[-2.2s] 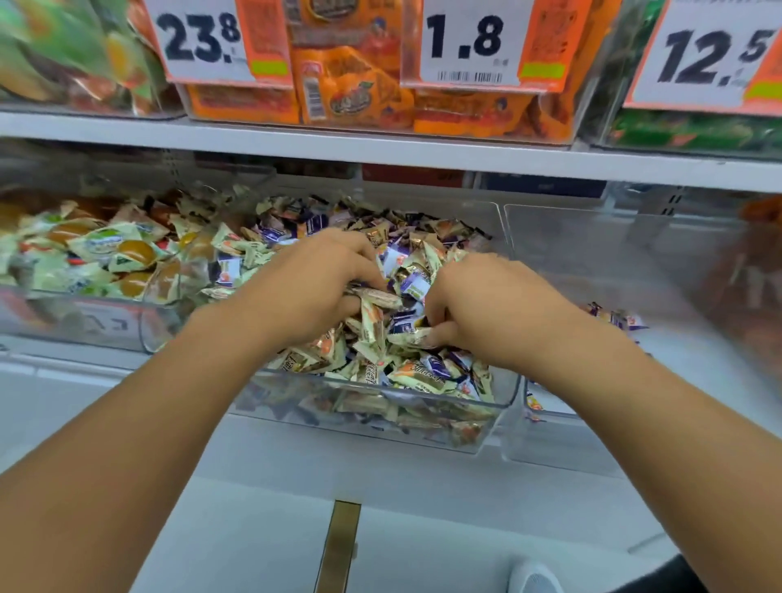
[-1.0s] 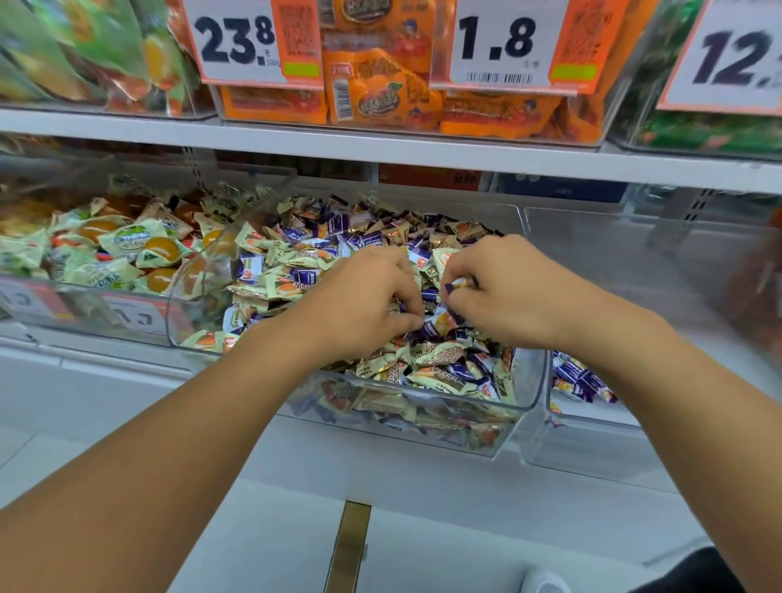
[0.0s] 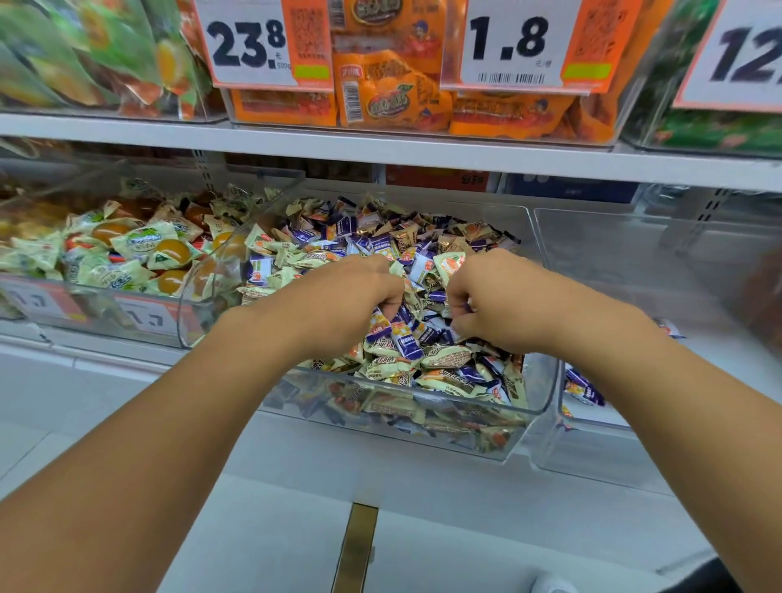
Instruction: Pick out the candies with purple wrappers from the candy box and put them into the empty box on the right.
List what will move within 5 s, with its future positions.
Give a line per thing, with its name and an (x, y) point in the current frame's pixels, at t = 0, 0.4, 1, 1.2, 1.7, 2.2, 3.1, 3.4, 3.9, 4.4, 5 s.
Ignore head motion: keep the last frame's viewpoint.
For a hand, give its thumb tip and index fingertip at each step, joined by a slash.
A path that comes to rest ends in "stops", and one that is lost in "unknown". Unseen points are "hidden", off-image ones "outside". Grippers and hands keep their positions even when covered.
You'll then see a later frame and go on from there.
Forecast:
bunch of purple-wrapped candies: (464, 306) (457, 289) (432, 315) (459, 282) (434, 289) (433, 275) (477, 256) (602, 300) (658, 338) hidden hidden
bunch of purple-wrapped candies: hidden hidden hidden (401, 319) (400, 312) (358, 234) (414, 258) (491, 232) (610, 324) hidden hidden
left hand: (346, 306)/(388, 314) (402, 343)/(402, 327) (383, 283)/(408, 291) (421, 338)/(403, 304) (417, 338)/(405, 293) (373, 237)/(388, 234) (441, 264)/(425, 272) (526, 236)/(500, 249) (657, 301)/(656, 247) (411, 302)/(408, 254) (402, 306)/(382, 296)
right hand: (469, 309)/(472, 317) (442, 301)/(474, 296) (412, 328)/(437, 327) (430, 292)/(463, 288) (408, 298)/(398, 290) (411, 290)/(419, 288) (442, 265)/(450, 280) (567, 277)/(572, 294) (671, 264)/(662, 297) (467, 296)/(453, 263) (473, 331)/(487, 328)

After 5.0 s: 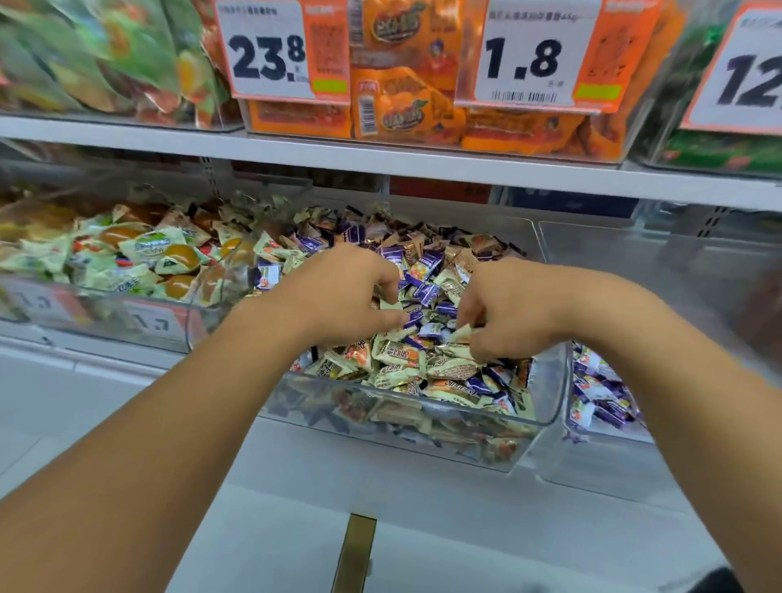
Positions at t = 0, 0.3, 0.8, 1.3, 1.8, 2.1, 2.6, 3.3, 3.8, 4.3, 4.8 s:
bunch of purple-wrapped candies: hidden (394, 267) (392, 274) (393, 284) (398, 241) (379, 243) (380, 256) (547, 271) (622, 361) hidden hidden
bunch of purple-wrapped candies: hidden (419, 296) (445, 268) (424, 299) (435, 260) (428, 261) (503, 279) (630, 309) (712, 344) hidden hidden
left hand: (410, 316)/(390, 305) (401, 294)/(387, 272) (403, 283)/(398, 270) (403, 292)/(400, 280) (422, 236)/(417, 244) (406, 244)/(398, 252) (392, 241)/(397, 237) (558, 258)/(563, 254) (648, 326)/(664, 274) (388, 285)/(378, 240) (349, 292)/(340, 245)
right hand: (481, 341)/(495, 339) (399, 332)/(407, 266) (442, 276)/(440, 270) (416, 304)/(444, 297) (430, 262)/(420, 269) (437, 260)/(425, 266) (423, 334)/(437, 311) (622, 294)/(617, 297) (718, 258)/(680, 301) (461, 304)/(434, 269) (387, 298)/(360, 263)

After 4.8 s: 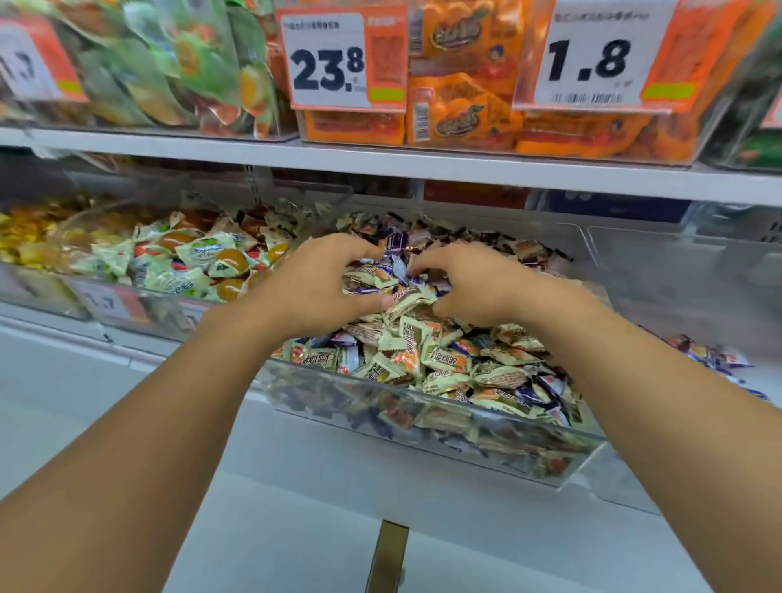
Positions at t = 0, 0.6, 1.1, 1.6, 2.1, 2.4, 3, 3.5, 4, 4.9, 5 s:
bunch of purple-wrapped candies: hidden (452, 266) (452, 284) (453, 300) (454, 314) (458, 263) (474, 269) (455, 301) (489, 256) (446, 297) (437, 296)
bunch of purple-wrapped candies: hidden hidden hidden hidden hidden hidden hidden hidden (413, 340) (356, 271) (354, 258)
left hand: (395, 297)/(386, 251) (437, 299)/(422, 278) (376, 293)/(362, 282) (390, 291)/(368, 305) (373, 265)/(373, 260) (380, 269)/(387, 261) (398, 346)/(389, 308) (397, 334)/(378, 304) (426, 352)/(403, 329) (378, 284)/(369, 279) (371, 269)/(381, 272)
right hand: (431, 304)/(403, 269) (409, 278)/(433, 291) (448, 286)/(470, 302) (451, 332)/(471, 304) (461, 335)/(440, 308) (443, 278)/(431, 276) (441, 283)/(444, 289) (433, 318)/(439, 307) (457, 272)/(467, 264) (420, 311)/(433, 323) (414, 299)/(428, 314)

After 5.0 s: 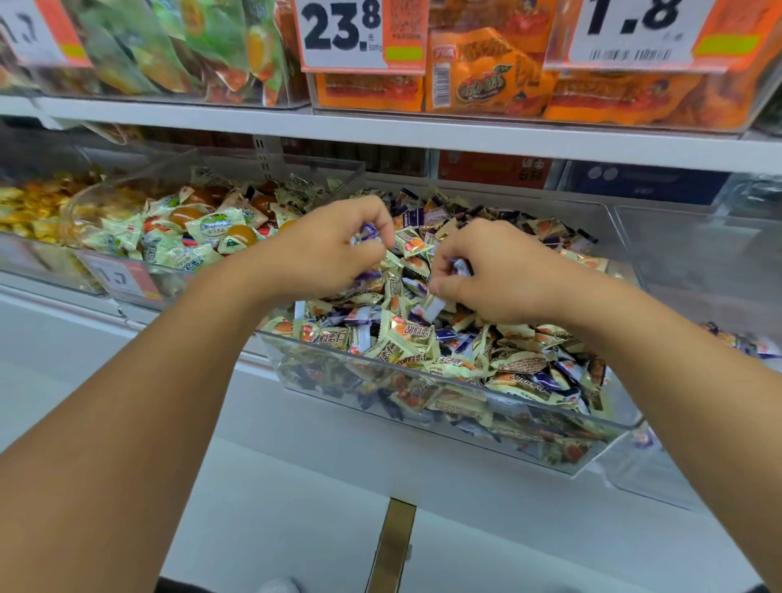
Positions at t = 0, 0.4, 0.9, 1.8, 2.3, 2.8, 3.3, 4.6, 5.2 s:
bunch of purple-wrapped candies: (452, 276) (448, 252) (593, 258) outside hidden hidden hidden hidden hidden
bunch of purple-wrapped candies: (367, 235) (335, 283) (503, 227) (733, 351) hidden hidden hidden hidden hidden
bunch of purple-wrapped candies: hidden hidden hidden hidden hidden hidden (350, 285) (353, 263) (370, 268)
left hand: (384, 247)/(394, 249) (365, 329)/(358, 310) (514, 229)/(510, 238) (754, 330)/(776, 282) (731, 302)/(752, 293) (448, 285)/(449, 271) (379, 321)/(383, 304) (382, 285)/(374, 293) (409, 313)/(397, 297)
right hand: (428, 279)/(442, 294) (421, 256)/(435, 275) (564, 247)/(602, 258) outside/(771, 327) (697, 398)/(660, 364) (511, 314)/(501, 303) (382, 358)/(373, 325) (403, 317)/(413, 309) (469, 293)/(467, 307)

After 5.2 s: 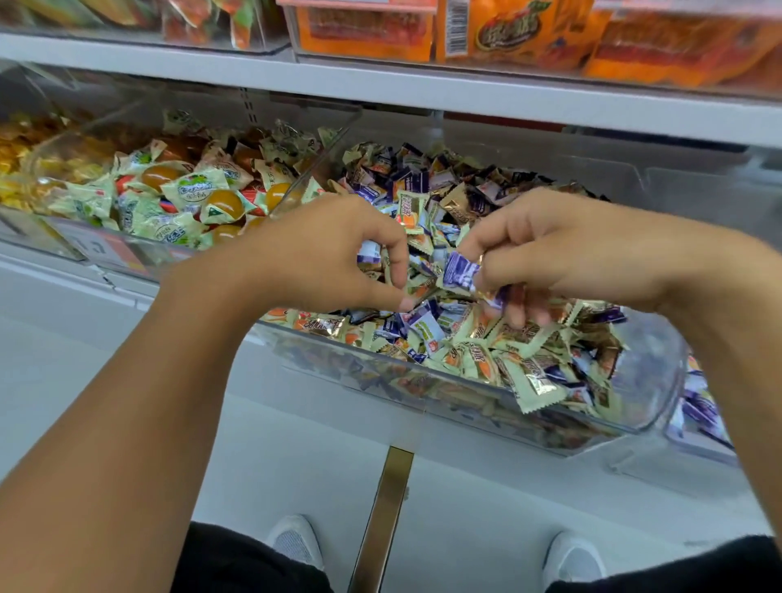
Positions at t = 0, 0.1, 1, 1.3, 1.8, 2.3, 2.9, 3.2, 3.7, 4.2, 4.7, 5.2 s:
bunch of purple-wrapped candies: (369, 253) (384, 267) (425, 312) (404, 276) (378, 238) (425, 302) (400, 264) (385, 242) (365, 213) (400, 269) (399, 230) (770, 269)
bunch of purple-wrapped candies: (462, 273) (462, 302) (469, 284) (493, 307) (462, 299) (505, 269) (528, 238) (477, 218) (489, 202) (492, 197) (497, 214) outside
left hand: (413, 304)/(400, 285) (426, 302)/(407, 301) (440, 357)/(442, 332) (426, 293)/(409, 283) (399, 243)/(416, 237) (437, 340)/(436, 306) (436, 316)/(424, 303) (422, 260)/(406, 270) (391, 219)/(399, 225) (422, 294)/(424, 256) (426, 241)/(420, 255) outside/(780, 305)
right hand: (479, 284)/(477, 299) (477, 317)/(463, 329) (428, 302)/(483, 313) (502, 318)/(509, 304) (468, 296)/(486, 291) (478, 248)/(486, 267) (496, 205)/(475, 219) (440, 238)/(456, 239) (457, 214)/(463, 233) (460, 208)/(476, 232) (455, 220)/(464, 242) outside

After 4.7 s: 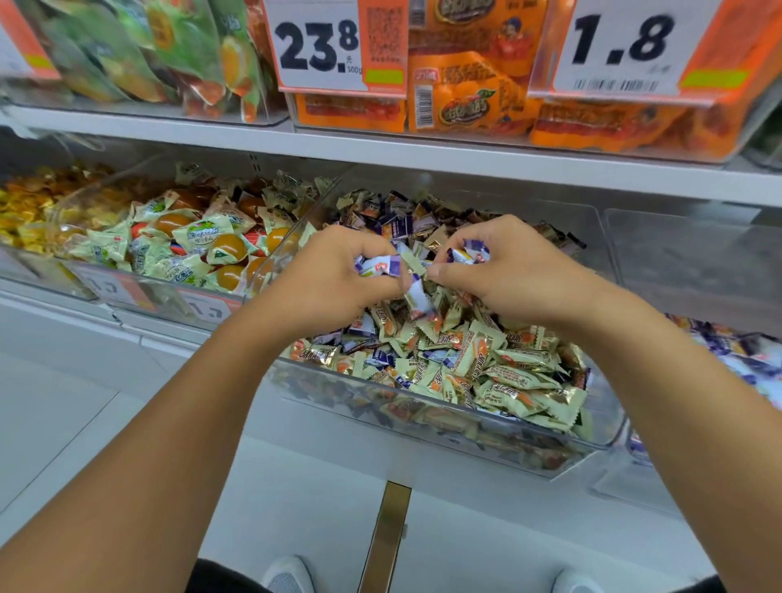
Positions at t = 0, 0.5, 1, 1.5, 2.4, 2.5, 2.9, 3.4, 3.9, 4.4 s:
bunch of purple-wrapped candies: (384, 268) (701, 297) (723, 355) hidden hidden hidden hidden hidden hidden hidden
bunch of purple-wrapped candies: (468, 253) outside outside hidden hidden hidden hidden hidden hidden hidden
bunch of purple-wrapped candies: hidden hidden hidden hidden (393, 354) (393, 354) (392, 361) (378, 339) (352, 253) (364, 321)
bunch of purple-wrapped candies: hidden hidden hidden hidden hidden hidden (456, 264) (430, 325) (421, 283) (429, 278)
left hand: (407, 277)/(402, 290) (746, 318)/(710, 328) (754, 306)/(744, 307) (483, 256)/(472, 227) (375, 303)/(375, 269) (387, 305)/(387, 279) (399, 365)/(391, 315) (394, 357)/(383, 341) (355, 258)/(373, 263) (377, 325)/(378, 312)
right hand: (431, 259)/(441, 278) (770, 300)/(762, 326) outside/(771, 329) (551, 308)/(538, 272) (444, 338)/(413, 316) (444, 325)/(420, 289) (464, 256)/(431, 259) (420, 340)/(419, 310) (419, 298)/(445, 300) (396, 322)/(432, 318)

